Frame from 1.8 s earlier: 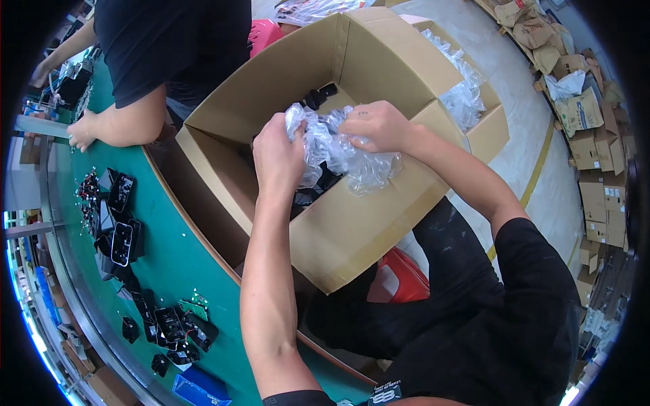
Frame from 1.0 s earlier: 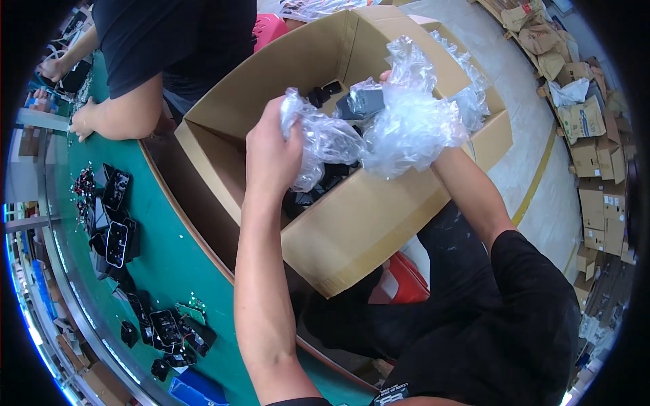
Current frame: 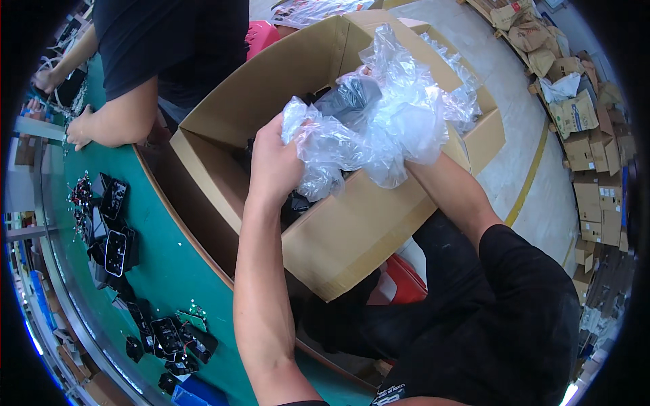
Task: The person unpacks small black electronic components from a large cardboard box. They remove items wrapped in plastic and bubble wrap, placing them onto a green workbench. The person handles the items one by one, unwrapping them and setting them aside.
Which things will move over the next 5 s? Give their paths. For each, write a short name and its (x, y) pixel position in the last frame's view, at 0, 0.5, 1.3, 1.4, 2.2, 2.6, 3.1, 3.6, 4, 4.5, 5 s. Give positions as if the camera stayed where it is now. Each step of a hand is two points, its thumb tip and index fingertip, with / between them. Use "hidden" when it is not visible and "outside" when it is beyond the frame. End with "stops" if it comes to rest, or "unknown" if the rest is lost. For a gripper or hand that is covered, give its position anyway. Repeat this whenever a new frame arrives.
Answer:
bunch of crumpled clear plastic bags: (321, 148) (298, 137) (321, 164) (341, 167) (401, 220) (390, 222) (388, 225) (392, 228) (388, 229) stops
large wad of clear plastic bags: (404, 110) (453, 68) (464, 130) (464, 134) hidden hidden hidden hidden hidden hidden hidden
black component in clear bag: (347, 98) (371, 132) (371, 132) (371, 132) (371, 132) (371, 132) (365, 132) (365, 128) (357, 136) (350, 121) (351, 124)
small bunch of clear plastic bags: hidden hidden (364, 100) (364, 100) (349, 129) (348, 119) hidden hidden hidden (359, 113) (365, 115)
left hand: (310, 125)/(312, 125) (279, 121)/(281, 113) (311, 198)/(313, 169) (332, 209)/(335, 175) (426, 246)/(418, 242) (417, 239)/(410, 241) (413, 239)/(406, 241) (418, 237)/(415, 239) (417, 237)/(411, 241) (411, 231)/(406, 232) (412, 232)/(406, 237)
right hand: (387, 88)/(369, 82) (459, 52)/(447, 43) (449, 117)/(451, 110) (449, 113)/(450, 106) (361, 129)/(347, 120) (345, 108)/(341, 105) (372, 130)/(361, 122) (367, 118)/(362, 118) (361, 135)/(348, 128) (349, 108)/(350, 107) (361, 109)/(360, 104)

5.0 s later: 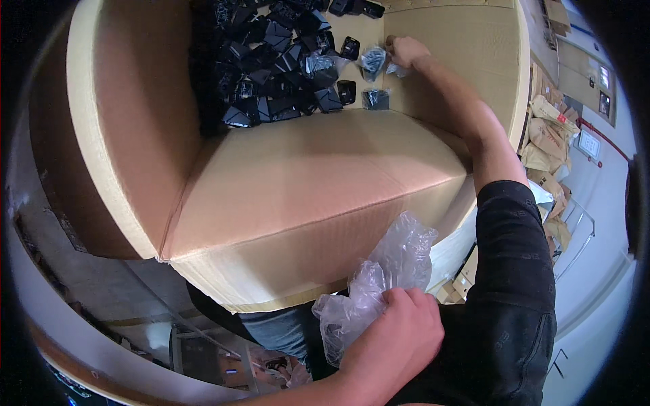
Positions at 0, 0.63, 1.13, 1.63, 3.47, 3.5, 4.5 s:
bunch of crumpled clear plastic bags: (374, 284) (374, 285) (375, 284) (376, 286) (375, 287) (372, 288) (389, 270)
black component in clear bag: (373, 62) (350, 42) (382, 51) (383, 43) stops
black component in clear bag: (321, 68) (321, 68) (321, 68) (321, 68) (322, 64) (323, 66) (391, 107)
small bunch of clear plastic bags: (397, 69) (367, 63) (390, 63) (391, 108) (352, 80) (353, 84) (430, 120)
left hand: (416, 326)/(401, 320) (409, 317)/(403, 306) (409, 320)/(406, 309) (409, 317)/(404, 306) (408, 325)/(409, 310) (408, 324)/(409, 310) (407, 314)/(405, 310)
right hand: (392, 55)/(394, 50) (359, 50)/(365, 49) (387, 48)/(379, 48) (380, 106)/(381, 94) (330, 70)/(343, 66) (334, 69)/(346, 68) (417, 110)/(423, 107)

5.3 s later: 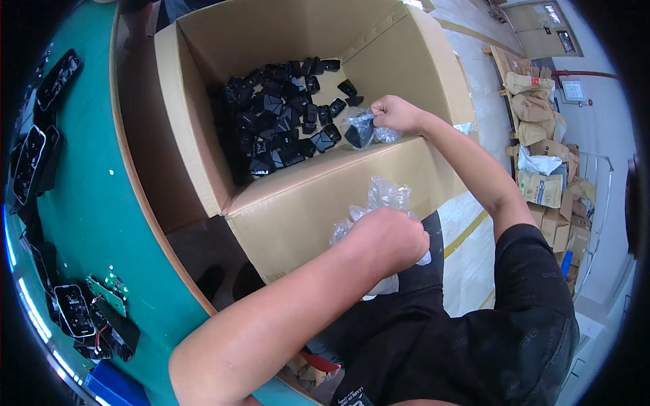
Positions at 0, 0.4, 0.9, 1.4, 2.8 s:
bunch of crumpled clear plastic bags: (375, 210) (374, 204) (367, 214) (425, 217) hidden
small bunch of clear plastic bags: (385, 132) (367, 116) (366, 132) (425, 123) hidden
left hand: (404, 243)/(402, 242) (405, 239)/(403, 237) (403, 235)/(398, 236) (396, 236)/(411, 225) (494, 126)/(502, 120)
right hand: (382, 124)/(391, 119) (375, 107)/(373, 103) (374, 136)/(368, 133) (431, 108)/(427, 111) (473, 146)/(478, 136)

